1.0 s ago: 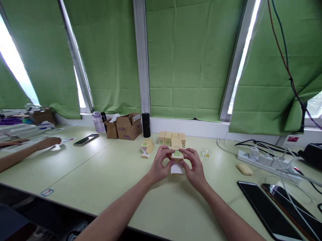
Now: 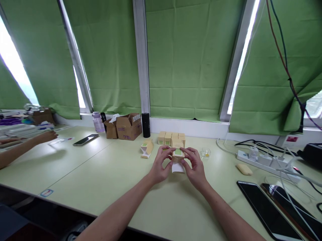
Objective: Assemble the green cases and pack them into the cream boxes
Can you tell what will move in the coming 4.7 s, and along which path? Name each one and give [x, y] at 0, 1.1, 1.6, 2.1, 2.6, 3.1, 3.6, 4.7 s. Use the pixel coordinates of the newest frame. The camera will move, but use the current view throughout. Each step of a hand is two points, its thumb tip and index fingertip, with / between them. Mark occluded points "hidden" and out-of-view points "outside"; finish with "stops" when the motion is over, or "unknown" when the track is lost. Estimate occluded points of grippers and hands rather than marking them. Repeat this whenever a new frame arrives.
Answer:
cream cardboard box: [178, 153] [176, 149] [176, 149] [176, 149] [176, 149] [175, 149] [177, 145] [165, 149]

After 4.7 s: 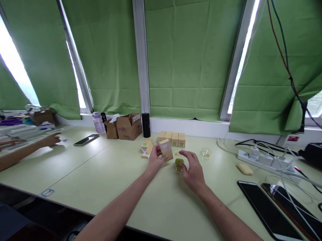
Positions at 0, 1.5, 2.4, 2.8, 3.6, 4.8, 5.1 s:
cream cardboard box: [166, 149] [173, 169] [171, 165] [173, 167] [176, 170] [176, 173] [176, 173]
green case with clear base: [179, 164] [185, 163] [184, 163] [184, 163] [187, 150] [179, 161] [177, 163]
left hand: [169, 155]/[163, 147] [169, 153]/[172, 154] [169, 155]/[170, 152] [165, 162]/[171, 151] [168, 163]/[173, 153] stops
right hand: [183, 163]/[179, 153] [188, 166]/[186, 155] [188, 167]/[186, 155] [189, 167]/[186, 155] [189, 154]/[193, 146] [183, 165]/[179, 157] [182, 170]/[178, 162]

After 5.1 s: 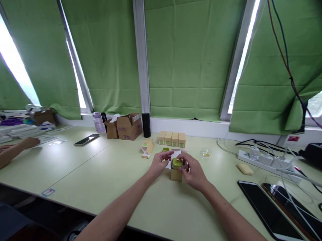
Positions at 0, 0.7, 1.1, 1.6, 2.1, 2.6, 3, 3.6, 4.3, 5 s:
left hand: [168, 164]/[174, 153] [168, 163]/[174, 153] [168, 163]/[174, 153] [169, 163]/[174, 153] [167, 161]/[174, 153] [172, 161]/[174, 153] [175, 161]/[173, 155] stops
right hand: [182, 170]/[178, 162] [179, 164]/[177, 166] [179, 165]/[176, 168] [184, 159]/[180, 160] [186, 157]/[185, 156] [186, 161]/[184, 155] [186, 162]/[184, 155] [185, 164]/[183, 154] [180, 162]/[182, 155] [179, 164]/[181, 157]

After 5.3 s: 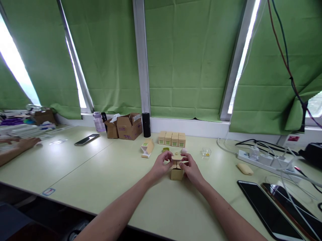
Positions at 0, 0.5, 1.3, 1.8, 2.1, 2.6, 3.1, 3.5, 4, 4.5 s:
left hand: [175, 162]/[173, 158] [175, 162]/[173, 162] [174, 166]/[173, 167] [175, 167]/[173, 169] [173, 168]/[172, 170] [173, 169]/[171, 171] [167, 160]/[172, 160] [167, 162]/[170, 164] [168, 162]/[172, 160] [170, 165]/[173, 165]
right hand: [179, 163]/[181, 156] [183, 162]/[181, 160] [182, 167]/[180, 167] [182, 168]/[181, 169] [182, 169]/[180, 171] [182, 171]/[182, 172] [183, 171]/[180, 165] [186, 163]/[185, 159] [185, 169]/[183, 161] [189, 164]/[186, 159]

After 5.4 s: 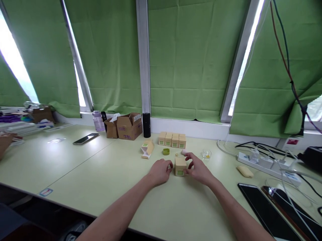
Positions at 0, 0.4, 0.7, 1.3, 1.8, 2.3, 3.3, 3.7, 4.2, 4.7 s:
cream cardboard box: [181, 166] [182, 161] [195, 145] [189, 144] [189, 142] stops
green case shell: [166, 152] [166, 152] [166, 152] [166, 152] [166, 152] [166, 152] [166, 152] [167, 151] [173, 156] [179, 158]
left hand: [169, 169]/[171, 169] [169, 169]/[172, 169] [169, 169]/[172, 169] [169, 169]/[173, 169] [169, 169]/[173, 169] [170, 169]/[173, 169] [166, 159]/[166, 156] [168, 155]/[165, 148] [171, 160]/[174, 153] [178, 164]/[179, 153]
right hand: [186, 171]/[184, 158] [186, 163]/[182, 154] [197, 146]/[195, 139] [195, 149]/[191, 146] [192, 149]/[190, 146] [189, 149]/[190, 146] [183, 163]/[181, 164] [185, 163]/[182, 163] [184, 164]/[181, 163] [182, 166]/[179, 163]

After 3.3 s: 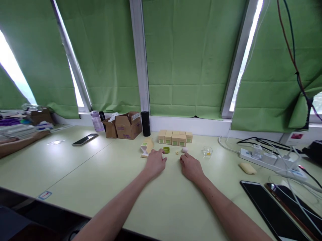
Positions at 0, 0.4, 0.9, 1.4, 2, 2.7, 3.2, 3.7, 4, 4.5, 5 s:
green case shell: [166, 150] [167, 149] [173, 155] [179, 158] [176, 156] [176, 159] [179, 158] [179, 162] [179, 164] [169, 152] [170, 153]
left hand: [165, 158]/[165, 155] [168, 154]/[165, 147] [171, 159]/[173, 152] [178, 164]/[179, 152] [174, 152]/[174, 164] [173, 151]/[173, 168] [172, 161]/[175, 151] [173, 164]/[179, 154] [174, 166]/[183, 158] [170, 158]/[170, 147] [170, 159]/[170, 148]
right hand: [183, 161]/[182, 163] [185, 162]/[182, 162] [185, 162]/[182, 162] [182, 165]/[179, 162] [184, 164]/[184, 152] [180, 165]/[179, 156] [181, 163]/[182, 156] [180, 164]/[181, 158] [179, 163]/[180, 158] [184, 167]/[177, 160] [177, 161]/[174, 157]

